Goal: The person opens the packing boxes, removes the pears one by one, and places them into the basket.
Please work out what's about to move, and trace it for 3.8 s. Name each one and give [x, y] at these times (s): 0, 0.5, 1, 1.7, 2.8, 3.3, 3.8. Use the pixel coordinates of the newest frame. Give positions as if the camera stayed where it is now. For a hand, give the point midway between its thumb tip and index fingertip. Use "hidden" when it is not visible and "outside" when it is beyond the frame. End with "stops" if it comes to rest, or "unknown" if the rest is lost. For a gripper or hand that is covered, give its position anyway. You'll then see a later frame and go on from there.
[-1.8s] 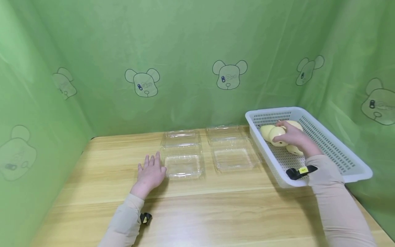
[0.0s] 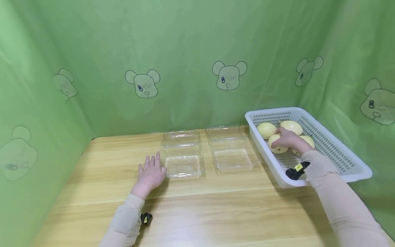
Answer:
right hand: [281, 140] [281, 140] [283, 138] [285, 137] [288, 131] [288, 131] unknown

